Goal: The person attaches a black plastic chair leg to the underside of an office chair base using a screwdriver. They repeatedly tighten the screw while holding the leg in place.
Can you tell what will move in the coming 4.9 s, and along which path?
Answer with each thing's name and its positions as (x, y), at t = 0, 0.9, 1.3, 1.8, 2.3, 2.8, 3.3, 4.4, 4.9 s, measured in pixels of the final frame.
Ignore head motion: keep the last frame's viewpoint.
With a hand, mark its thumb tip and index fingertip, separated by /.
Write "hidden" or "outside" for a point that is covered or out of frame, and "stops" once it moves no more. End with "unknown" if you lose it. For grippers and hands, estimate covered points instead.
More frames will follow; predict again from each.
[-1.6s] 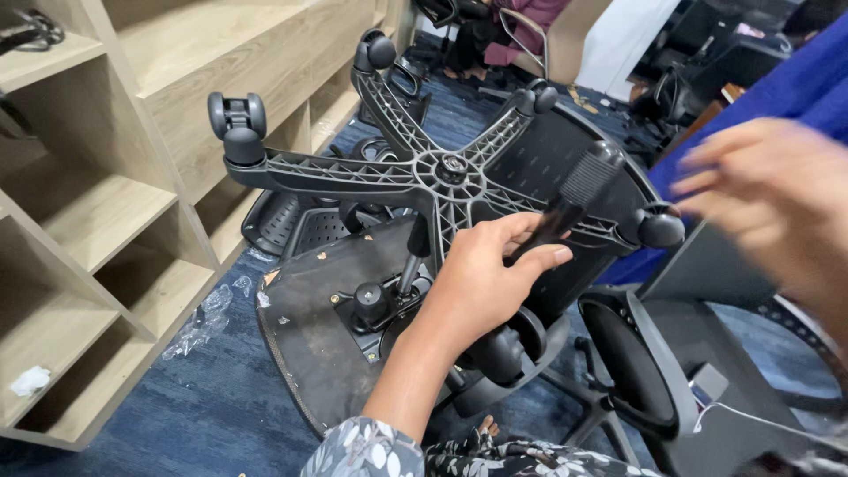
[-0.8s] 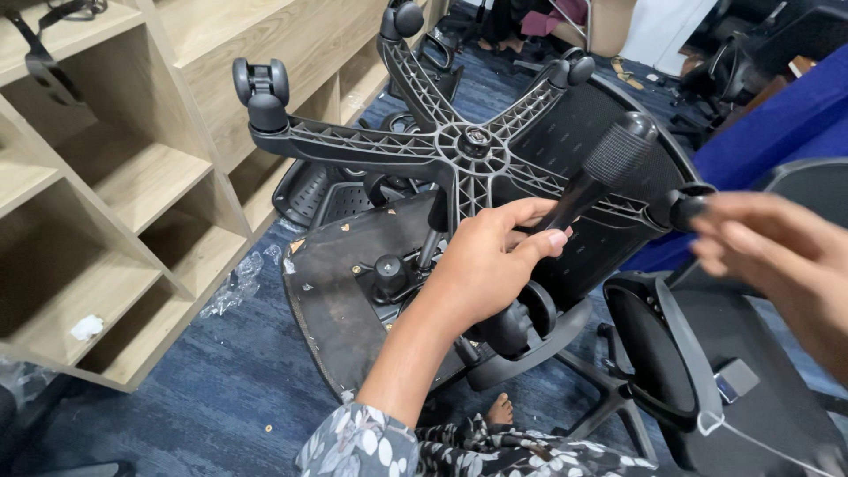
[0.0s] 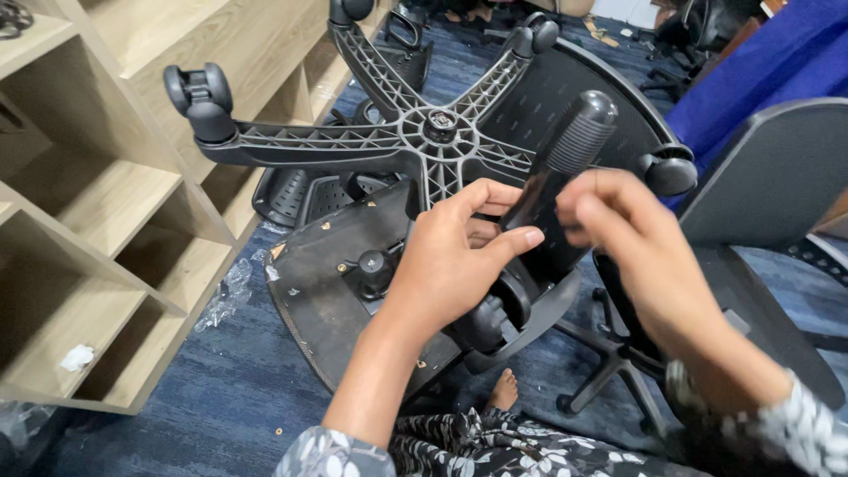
black-handled screwdriver: (546, 186) (547, 175) (537, 175) (534, 174) (531, 183) (519, 170) (529, 182) (518, 169) (524, 180)
left hand: (537, 237)/(528, 206) (517, 213)/(522, 176) (533, 225)/(514, 201) (510, 215)/(521, 188) (528, 229)/(499, 209) (502, 216)/(510, 192) (529, 228)/(497, 209) (503, 216)/(512, 182) (538, 220)/(495, 209)
right hand: (592, 213)/(575, 206) (577, 139)/(583, 78) (563, 141)/(585, 78) (571, 133)/(561, 77) (545, 145)/(539, 97) (568, 126)/(553, 68) (569, 133)/(593, 79) (571, 146)/(563, 85) (576, 139)/(578, 87)

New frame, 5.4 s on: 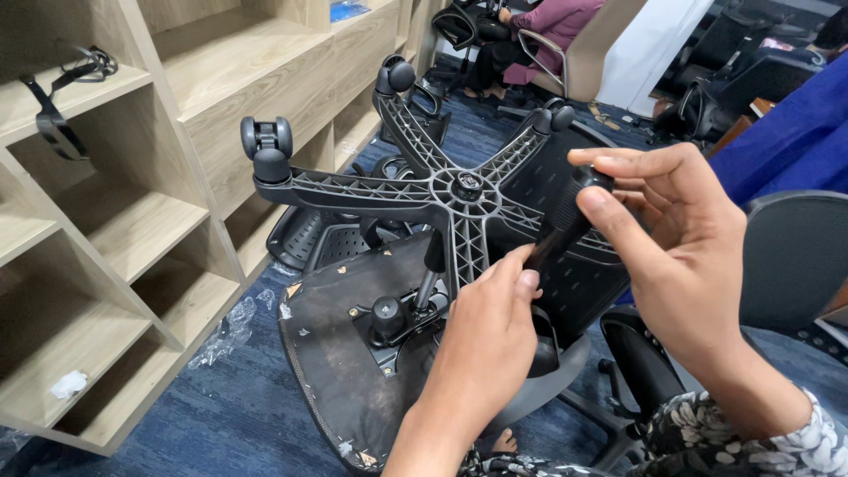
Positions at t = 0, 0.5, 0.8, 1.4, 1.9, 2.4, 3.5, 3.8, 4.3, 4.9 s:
black-handled screwdriver: (556, 238) (565, 239) (569, 243) (550, 239) (555, 262) (556, 236) (558, 257) (559, 239) (567, 256) (560, 243)
left hand: (529, 273)/(538, 250) (540, 280)/(535, 262) (549, 282)/(531, 265) (531, 280)/(540, 239) (561, 291)/(533, 249) (543, 280)/(527, 250) (563, 295)/(527, 266) (524, 284)/(534, 243) (556, 296)/(527, 267) (534, 281)/(547, 251)
right hand: (594, 197)/(608, 175) (613, 195)/(622, 175) (595, 204)/(627, 174) (586, 221)/(595, 165) (579, 243)/(590, 195) (595, 222)/(598, 174) (580, 223)/(594, 186) (608, 207)/(587, 154) (584, 218)/(626, 192) (596, 211)/(590, 158)

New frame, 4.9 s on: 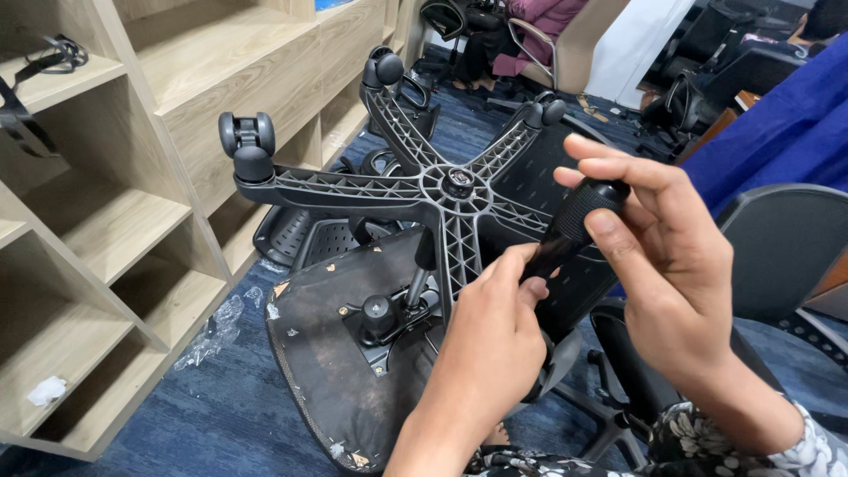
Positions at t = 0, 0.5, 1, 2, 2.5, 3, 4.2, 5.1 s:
black-handled screwdriver: (558, 245) (574, 253) (540, 235) (526, 250) (541, 228) (535, 237) (554, 240) (562, 251)
left hand: (530, 283)/(543, 252) (565, 297)/(524, 274) (559, 352)/(515, 302) (542, 378)/(508, 303) (544, 380)/(506, 276) (542, 378)/(514, 282) (544, 376)/(519, 279) (537, 372)/(519, 288)
right hand: (596, 213)/(591, 158) (581, 231)/(615, 163) (563, 218)/(568, 142) (532, 238)/(537, 201) (579, 191)/(571, 139) (598, 187)/(580, 141) (627, 183)/(610, 139) (589, 226)/(617, 176)

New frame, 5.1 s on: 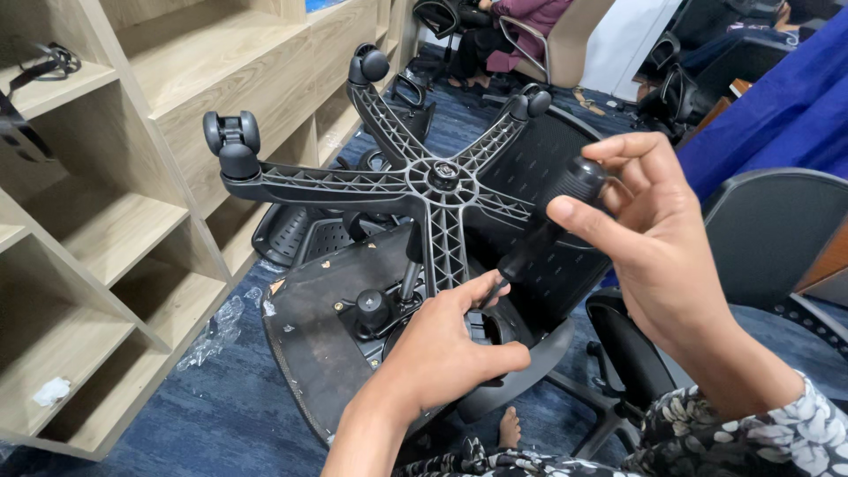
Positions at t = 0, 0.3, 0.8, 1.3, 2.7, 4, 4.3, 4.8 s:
black-handled screwdriver: (542, 235) (530, 232) (529, 246) (517, 241) (536, 222) (526, 229) (530, 211) (521, 221)
left hand: (520, 354)/(505, 275) (522, 342)/(505, 276) (539, 329)/(513, 312) (510, 295)/(494, 312) (516, 282)/(493, 272) (507, 295)/(499, 295) (495, 289)/(499, 281) (502, 287)/(485, 295)
right hand: (566, 209)/(591, 158) (582, 205)/(577, 156) (549, 212)/(559, 169) (568, 205)/(542, 161) (582, 184)/(578, 137) (539, 199)/(566, 146) (574, 169)/(564, 122) (536, 187)/(554, 131)

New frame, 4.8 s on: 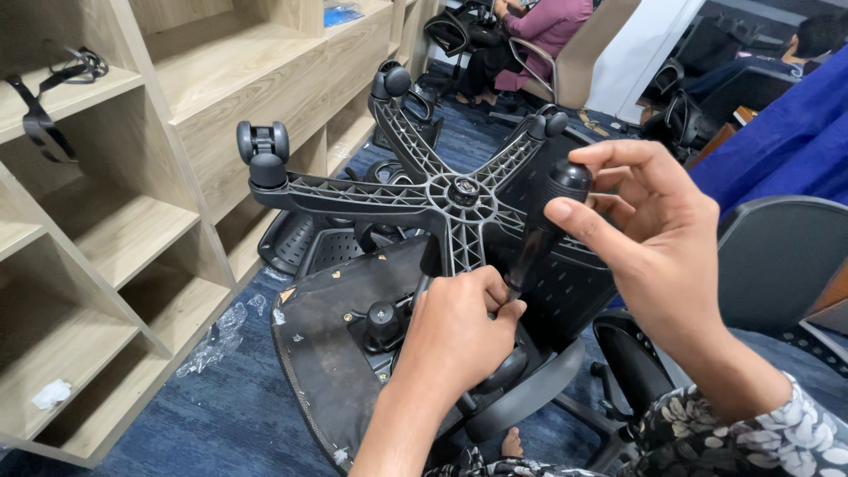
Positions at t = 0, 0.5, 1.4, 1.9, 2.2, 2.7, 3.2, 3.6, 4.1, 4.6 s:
left hand: (516, 302)/(499, 310) (508, 301)/(513, 295) (499, 297)/(510, 299) (494, 292)/(511, 288) (494, 300)/(514, 299) (507, 300)/(505, 297) (511, 300)/(509, 293) (507, 301)/(510, 293) (514, 305)/(497, 303) (508, 302)/(512, 300)
right hand: (557, 207)/(575, 156) (585, 195)/(581, 148) (580, 198)/(588, 164) (598, 205)/(586, 159) (575, 211)/(581, 159) (586, 205)/(585, 161) (589, 206)/(586, 155) (589, 208)/(580, 155) (584, 209)/(578, 155) (583, 212)/(597, 166)

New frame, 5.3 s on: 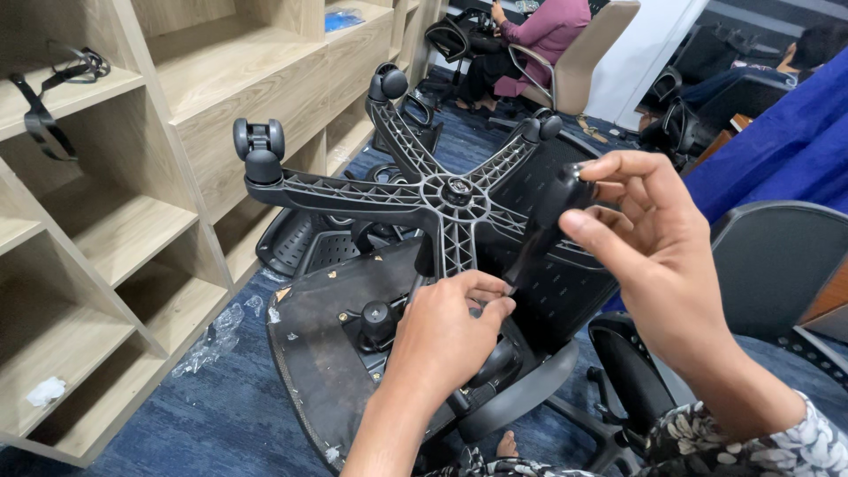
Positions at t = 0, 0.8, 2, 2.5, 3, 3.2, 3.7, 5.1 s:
black-handled screwdriver: (538, 237) (540, 241) (543, 244) (551, 251) (545, 253) (545, 258) (537, 256) (539, 254)
left hand: (508, 303)/(505, 293) (511, 305)/(505, 290) (507, 304)/(506, 303) (518, 307)/(511, 304) (507, 309)/(510, 307) (511, 311)/(502, 315) (507, 306)/(501, 304) (502, 309)/(508, 303)
right hand: (571, 220)/(590, 173) (576, 227)/(594, 172) (597, 220)/(581, 158) (593, 221)/(568, 185) (600, 230)/(593, 171) (552, 268)/(553, 191) (511, 316)/(494, 285) (504, 317)/(490, 321)

